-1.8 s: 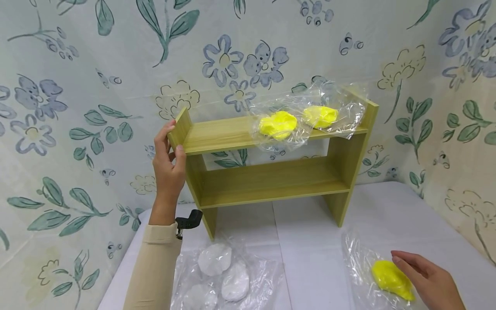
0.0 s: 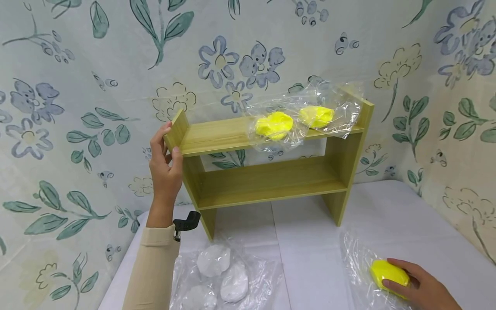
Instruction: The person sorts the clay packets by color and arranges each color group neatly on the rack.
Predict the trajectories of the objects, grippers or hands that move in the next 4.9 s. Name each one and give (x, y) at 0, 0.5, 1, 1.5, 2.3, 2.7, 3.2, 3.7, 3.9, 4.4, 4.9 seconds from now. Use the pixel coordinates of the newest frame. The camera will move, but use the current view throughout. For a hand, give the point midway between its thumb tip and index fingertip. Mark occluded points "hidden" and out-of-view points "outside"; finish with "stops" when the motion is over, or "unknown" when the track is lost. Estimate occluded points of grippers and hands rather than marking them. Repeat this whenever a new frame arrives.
yellow clay packet in clear plastic: (388, 276) (388, 276) (387, 276) (386, 276) (384, 276) (381, 274) (382, 270) (377, 269) (376, 268) (370, 261) (360, 252)
right hand: (392, 277) (392, 279) (394, 277) (393, 275) (391, 274) (389, 269) (390, 265) (386, 263) (385, 260) (379, 254) (369, 245)

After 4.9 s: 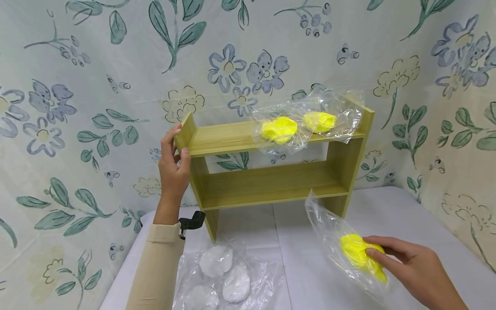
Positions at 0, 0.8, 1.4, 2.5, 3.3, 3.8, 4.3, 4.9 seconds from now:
yellow clay packet in clear plastic: (360, 254) (339, 246) (331, 238) (310, 213) (283, 184) (267, 157) (251, 130) (242, 114)
right hand: (370, 247) (349, 241) (346, 236) (329, 207) (302, 175) (290, 146) (268, 114) (254, 101)

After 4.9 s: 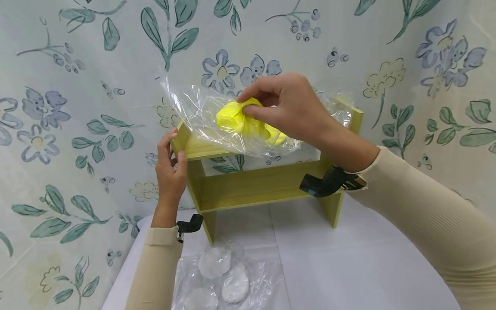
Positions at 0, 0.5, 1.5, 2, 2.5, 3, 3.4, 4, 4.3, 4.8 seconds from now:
yellow clay packet in clear plastic: (236, 118) (230, 115) (222, 120) (219, 125) (220, 128) (220, 130) stops
right hand: (247, 106) (239, 104) (231, 108) (226, 118) (226, 123) (227, 125) (226, 126) (225, 125) (228, 124) (234, 125)

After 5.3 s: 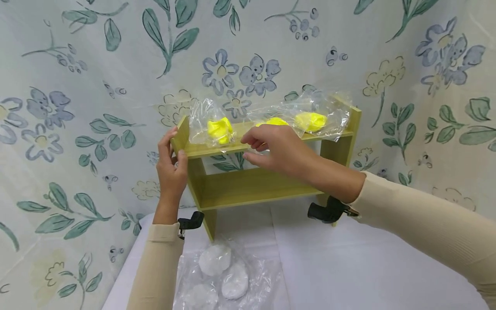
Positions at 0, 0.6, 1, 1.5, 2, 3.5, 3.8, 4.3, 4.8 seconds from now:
white clay packet in clear plastic: (215, 259) (215, 259) (215, 259) (215, 259) (215, 259) (215, 259) (215, 259) (216, 258) (228, 263)
right hand: (248, 151) (261, 189) (268, 210) (265, 227) (258, 234) (236, 257) (240, 268) (247, 277) (259, 272)

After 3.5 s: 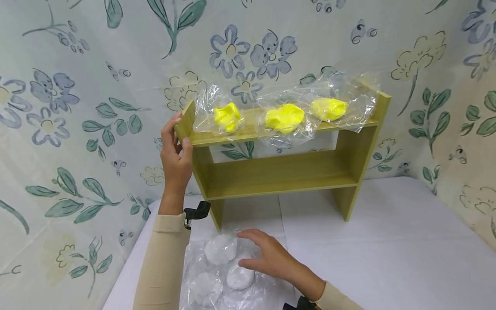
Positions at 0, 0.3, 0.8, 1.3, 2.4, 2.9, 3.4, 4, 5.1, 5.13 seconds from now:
white clay packet in clear plastic: (221, 249) (221, 249) (222, 250) (233, 255) (256, 250) (269, 241) (259, 248) (258, 248) (266, 233) (266, 232)
right hand: (242, 250) (245, 260) (253, 270) (265, 265) (281, 232) (291, 218) (272, 234) (267, 256) (283, 233) (283, 233)

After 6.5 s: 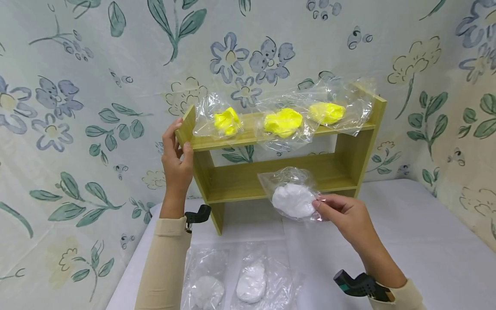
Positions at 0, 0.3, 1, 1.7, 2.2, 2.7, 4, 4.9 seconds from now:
white clay packet in clear plastic: (294, 200) (308, 186) (321, 176) (315, 168) (310, 167) stops
right hand: (319, 204) (333, 192) (343, 186) (336, 175) (334, 175) (339, 174) (297, 220) (261, 285)

